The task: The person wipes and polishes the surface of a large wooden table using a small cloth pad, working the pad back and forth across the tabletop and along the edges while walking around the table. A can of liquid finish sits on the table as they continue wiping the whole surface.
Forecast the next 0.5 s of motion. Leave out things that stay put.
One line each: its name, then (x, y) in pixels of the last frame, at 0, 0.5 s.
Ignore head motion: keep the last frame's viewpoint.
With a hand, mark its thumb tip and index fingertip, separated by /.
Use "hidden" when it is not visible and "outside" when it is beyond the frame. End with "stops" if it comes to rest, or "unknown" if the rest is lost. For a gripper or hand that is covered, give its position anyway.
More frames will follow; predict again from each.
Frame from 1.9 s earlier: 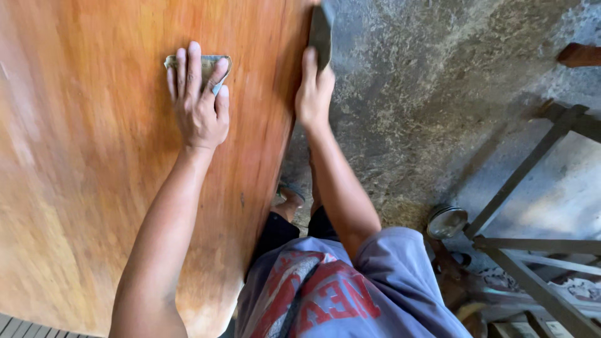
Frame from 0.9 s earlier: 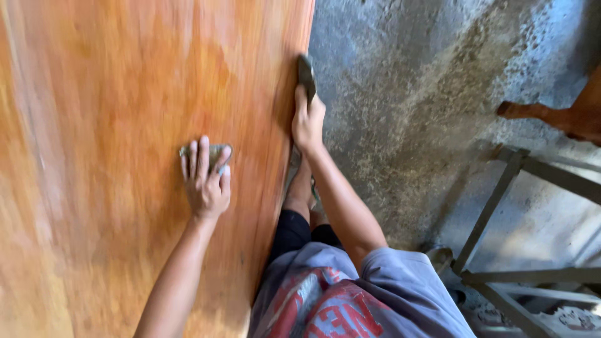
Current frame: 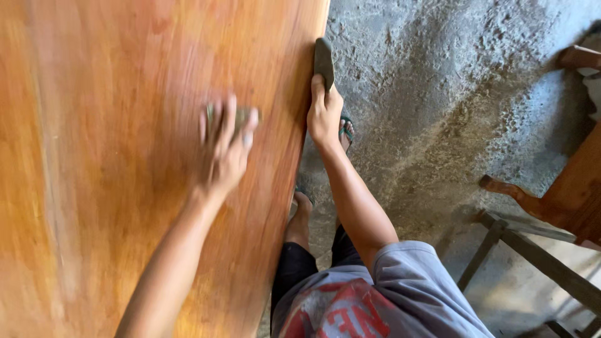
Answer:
worn gray-green sanding cloth: (231, 117) outside
yellow and dark gray sanding pad: (323, 62) outside
left hand: (247, 138)/(252, 116) (263, 14)/outside
right hand: (317, 85)/(313, 78) outside

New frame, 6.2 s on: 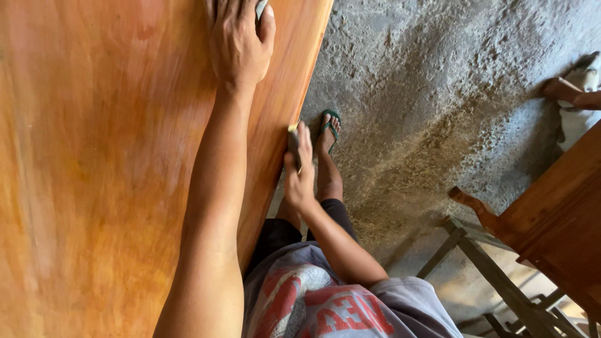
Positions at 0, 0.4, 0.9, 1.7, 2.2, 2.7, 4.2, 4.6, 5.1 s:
worn gray-green sanding cloth: hidden outside outside (248, 24) (243, 3) (279, 73) outside outside outside
yellow and dark gray sanding pad: (294, 146) (318, 82) (344, 1) outside outside (337, 105) (273, 325) outside outside
right hand: (289, 154)/(297, 129) (307, 94)/(318, 72) (335, 5)/(328, 7) outside outside (334, 117)/(319, 98) outside/(251, 320) outside outside/(213, 337)

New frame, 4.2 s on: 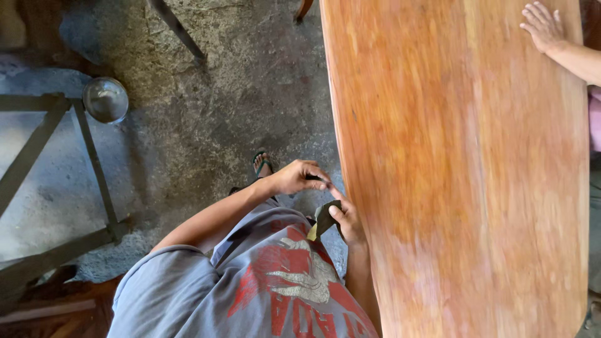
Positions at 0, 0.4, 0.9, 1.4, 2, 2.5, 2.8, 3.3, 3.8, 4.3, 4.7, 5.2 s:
worn gray-green sanding cloth: (314, 177) (287, 142) (236, 87) (218, 27) outside hidden hidden hidden hidden hidden hidden outside
yellow and dark gray sanding pad: (325, 219) (301, 182) (325, 98) (300, 32) outside outside (320, 11) (331, 22) outside outside outside outside
left hand: (323, 187)/(328, 180) (297, 149)/(299, 144) (246, 87)/(246, 75) (290, 11)/(294, 12) outside outside outside outside outside outside outside outside
right hand: (333, 209)/(330, 187) (307, 171)/(304, 151) (327, 97)/(328, 91) (301, 20)/(295, 1) outside outside (321, 7)/(323, 12) (332, 18)/(331, 28) outside outside outside outside

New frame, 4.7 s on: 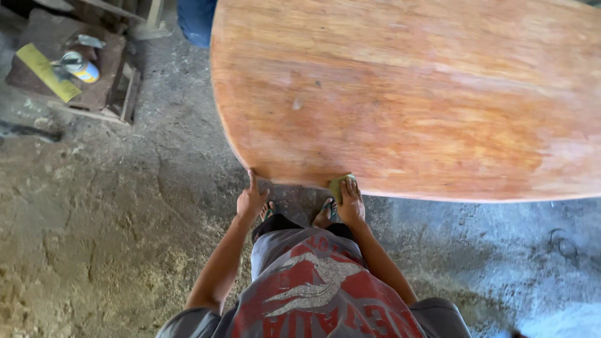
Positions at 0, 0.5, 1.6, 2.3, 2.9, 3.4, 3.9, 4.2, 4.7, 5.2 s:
worn gray-green sanding cloth: hidden (248, 228) (400, 207) (472, 227) hidden hidden hidden hidden hidden (482, 199)
yellow and dark gray sanding pad: (341, 187) (339, 192) (419, 221) (481, 274) (519, 237) (499, 201) (587, 195) outside outside outside
left hand: (272, 187)/(247, 162) (271, 200)/(256, 172) (400, 215)/(411, 194) (475, 239)/(488, 232) (479, 207)/(490, 191) (467, 203)/(480, 186) (465, 207)/(461, 184) (459, 208)/(450, 178) (490, 195)/(486, 174) (492, 206)/(489, 182)
right hand: (334, 192)/(341, 172) (335, 199)/(340, 179) (425, 221)/(425, 207) (494, 269)/(484, 254) (519, 234)/(510, 230) (494, 208)/(503, 195) (580, 193)/(589, 185) outside outside outside

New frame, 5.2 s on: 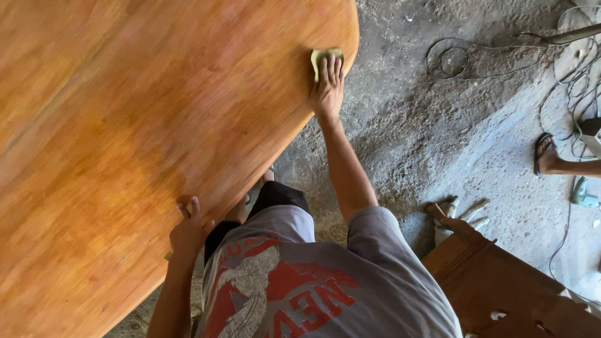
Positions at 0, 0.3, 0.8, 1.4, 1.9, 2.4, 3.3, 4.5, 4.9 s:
yellow and dark gray sanding pad: (327, 62) (325, 49) (252, 150) (265, 162) (322, 47) (290, 57) (139, 294) outside outside
left hand: (215, 221)/(194, 195) (219, 221)/(195, 193) (216, 216)/(195, 191) (221, 219)/(205, 195) (213, 229)/(182, 222) (234, 278)/(212, 288) outside outside outside
right hand: (312, 62)/(324, 40) (308, 49)/(321, 25) (245, 158)/(245, 140) (261, 174)/(259, 156) (312, 45)/(307, 25) (284, 73)/(281, 50) (154, 287)/(137, 305) outside outside

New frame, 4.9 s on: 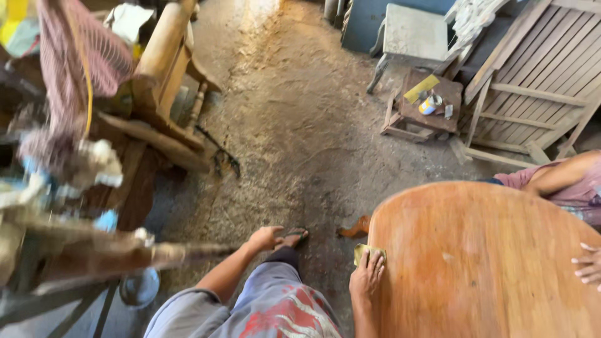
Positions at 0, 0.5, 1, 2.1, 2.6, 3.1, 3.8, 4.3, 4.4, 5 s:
worn gray-green sanding cloth: hidden hidden hidden (341, 245) (362, 281) (386, 322) outside outside outside outside
yellow and dark gray sanding pad: (369, 255) (388, 206) (373, 255) outside outside outside outside outside outside outside
left hand: (285, 242)/(284, 227) (281, 204)/(282, 193) (325, 223)/(332, 210) (379, 261)/(390, 229) (387, 273)/(392, 267) outside outside outside outside outside
right hand: (362, 260)/(368, 246) (379, 206)/(390, 195) (365, 252)/(375, 240) outside outside outside outside outside outside outside

